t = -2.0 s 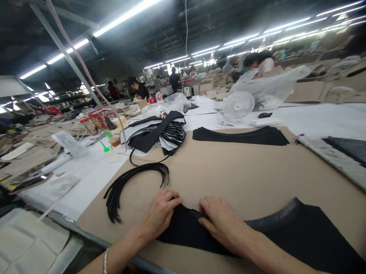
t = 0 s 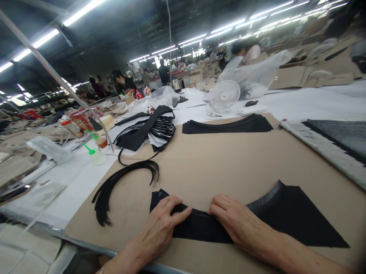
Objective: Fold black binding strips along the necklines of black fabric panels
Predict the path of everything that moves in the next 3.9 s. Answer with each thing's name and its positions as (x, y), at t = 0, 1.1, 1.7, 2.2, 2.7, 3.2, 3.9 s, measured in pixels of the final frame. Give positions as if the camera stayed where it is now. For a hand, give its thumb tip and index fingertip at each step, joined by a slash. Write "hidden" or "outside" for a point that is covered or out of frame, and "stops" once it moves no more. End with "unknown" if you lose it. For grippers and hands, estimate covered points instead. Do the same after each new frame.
black fabric panel with bound neckline: (223, 228) (233, 235) (236, 236) (243, 238) (248, 239) (251, 241) (243, 239)
left hand: (176, 215)/(194, 209) (201, 222)/(219, 214) (207, 223)/(224, 221) (215, 228)/(237, 219) (223, 231)/(241, 223) (228, 233)/(254, 224) (253, 237)/(271, 225)
right hand: (219, 215)/(212, 222) (238, 219)/(237, 229) (252, 225)/(255, 229) (265, 226)/(268, 231) (279, 223)/(282, 229) (288, 224)/(292, 233) (294, 226)/(296, 234)

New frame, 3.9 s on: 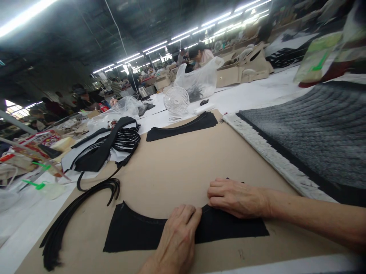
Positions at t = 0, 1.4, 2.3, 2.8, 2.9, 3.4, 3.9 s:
left hand: (190, 225)/(204, 209) (203, 219)/(217, 199) (214, 217)/(223, 195) (221, 210)/(227, 191) (221, 209)/(228, 190) (224, 207)/(230, 192) (225, 208)/(230, 191)
right hand: (215, 205)/(219, 211) (230, 195)/(232, 195) (234, 187)/(232, 194) (237, 190)/(232, 194) (239, 190)/(232, 193) (251, 184)/(233, 185) (261, 188)/(236, 186)

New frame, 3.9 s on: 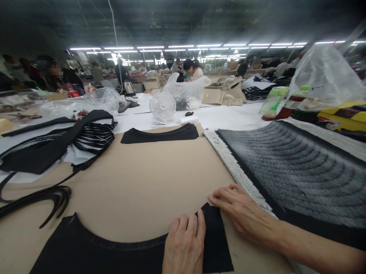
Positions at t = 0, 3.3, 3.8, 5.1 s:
black fabric panel with bound neckline: (136, 259) (155, 250) (166, 249) (156, 253)
left hand: (195, 229)/(202, 210) outside/(109, 236) outside/(120, 241) (76, 238)/(73, 217)
right hand: (229, 209)/(208, 205) outside/(141, 249) outside/(125, 252) (209, 227)/(197, 208)

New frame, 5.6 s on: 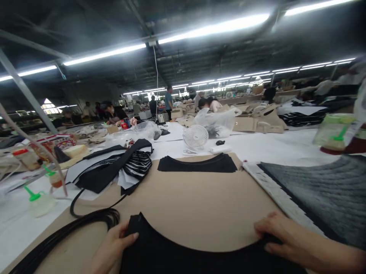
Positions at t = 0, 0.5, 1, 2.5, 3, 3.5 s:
black fabric panel with bound neckline: (203, 263) (195, 170) (190, 167) stops
left hand: (143, 231)/(142, 228) (161, 155)/(159, 154) (179, 172)/(178, 168) outside outside unknown
right hand: (271, 246)/(260, 241) (221, 161)/(221, 161) (250, 175)/(246, 173) unknown

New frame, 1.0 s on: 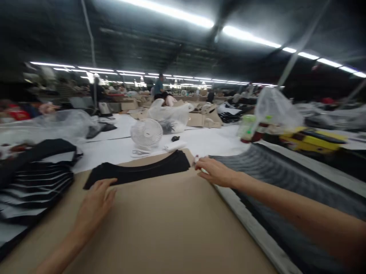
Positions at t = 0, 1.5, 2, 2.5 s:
left hand: (118, 188)/(120, 180) outside outside unknown

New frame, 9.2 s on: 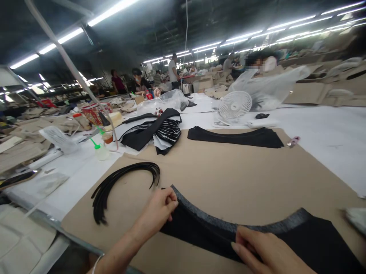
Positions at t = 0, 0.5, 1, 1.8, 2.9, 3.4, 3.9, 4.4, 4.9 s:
black binding strip: (206, 227) (221, 246) (243, 271) (234, 260) (234, 261) (235, 262) (233, 232) (234, 232) (238, 233)
left hand: (177, 202)/(175, 204) (201, 272)/(218, 263) (220, 256)/(223, 268) (215, 249)/(226, 226) (214, 247)/(230, 235) (214, 252)/(222, 229) (218, 223)/(217, 231) (220, 222)/(219, 229) (222, 224)/(223, 228)

